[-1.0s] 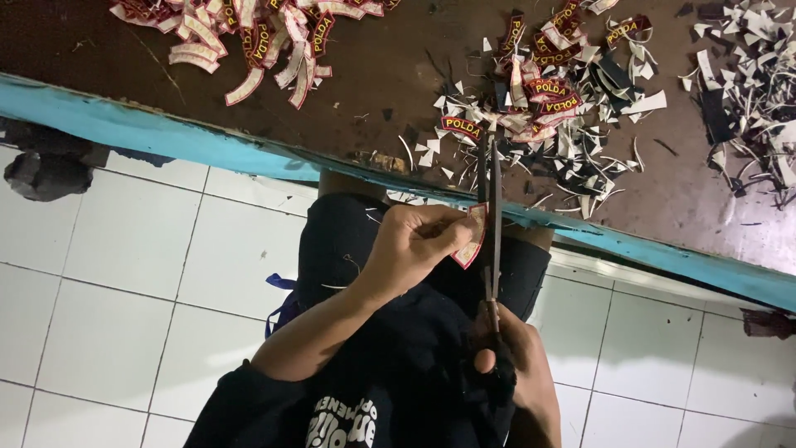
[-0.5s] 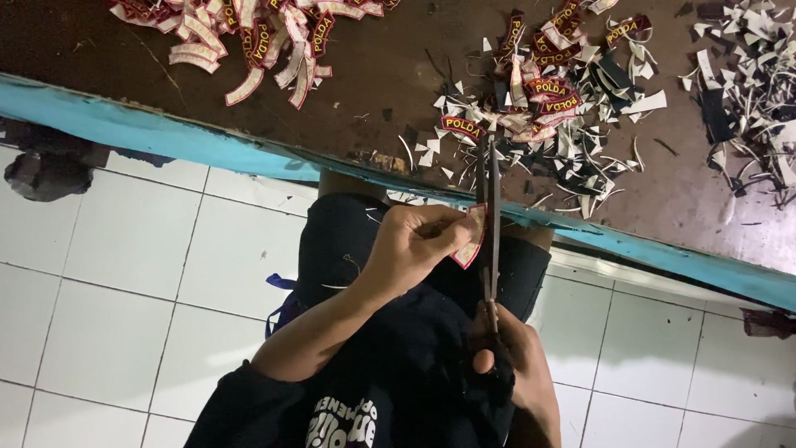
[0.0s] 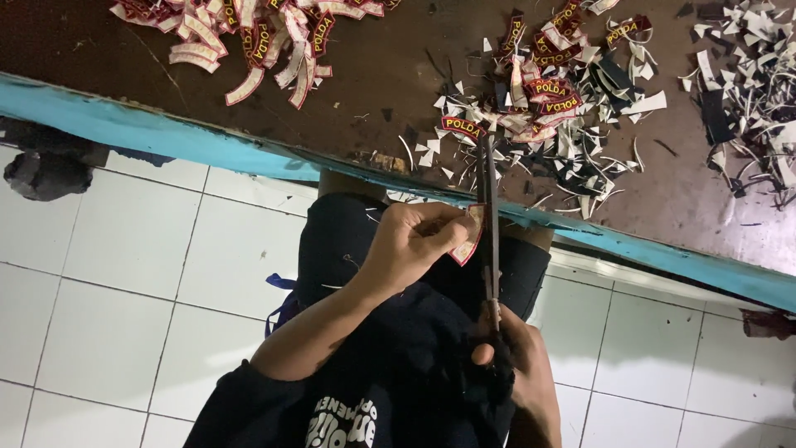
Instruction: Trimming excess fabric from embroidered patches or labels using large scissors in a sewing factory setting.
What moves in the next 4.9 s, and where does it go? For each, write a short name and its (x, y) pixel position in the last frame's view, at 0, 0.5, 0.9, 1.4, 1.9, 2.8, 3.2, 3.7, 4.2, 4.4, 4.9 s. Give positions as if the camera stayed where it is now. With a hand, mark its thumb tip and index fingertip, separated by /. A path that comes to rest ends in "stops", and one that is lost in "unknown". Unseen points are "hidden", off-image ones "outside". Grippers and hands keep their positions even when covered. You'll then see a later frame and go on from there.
large metal scissors: (490, 264) (502, 257) (501, 256) (504, 265) (495, 265) (475, 282) (475, 275) stops
curved red-edged embroidered patch: (470, 235) (467, 218) (469, 212) (456, 177) (453, 201) (457, 188) (459, 185) (461, 187) (461, 185) (462, 186) (466, 191)
left hand: (465, 229)/(474, 228) (465, 221)/(471, 213) (450, 201)/(461, 191) (444, 197)/(444, 173) (449, 215)/(445, 213) (451, 212)/(438, 171) (449, 218)/(460, 213) (454, 220)/(461, 220) (455, 220)/(461, 223) (455, 220)/(461, 223) (459, 225)/(465, 224)
right hand: (480, 350)/(485, 346) (482, 333)/(489, 341) (481, 328)/(488, 337) (494, 356)/(487, 342) (483, 352)/(486, 345) (478, 364)/(476, 356) (471, 354)/(477, 349) (476, 357)/(474, 351) (476, 358)/(478, 349) (472, 350)/(473, 347) (477, 359)/(471, 345)

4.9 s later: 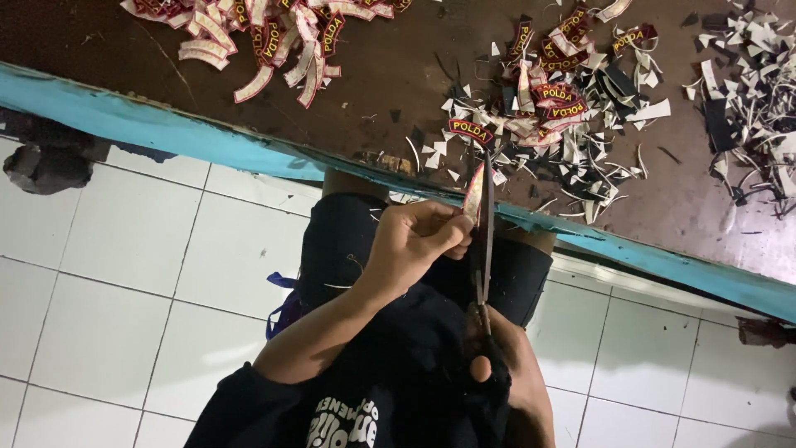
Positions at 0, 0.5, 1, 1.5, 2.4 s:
left hand: (467, 228)/(472, 227) (468, 226)/(474, 222) (469, 226)/(478, 225) (472, 226)/(481, 228) (478, 238)/(484, 242)

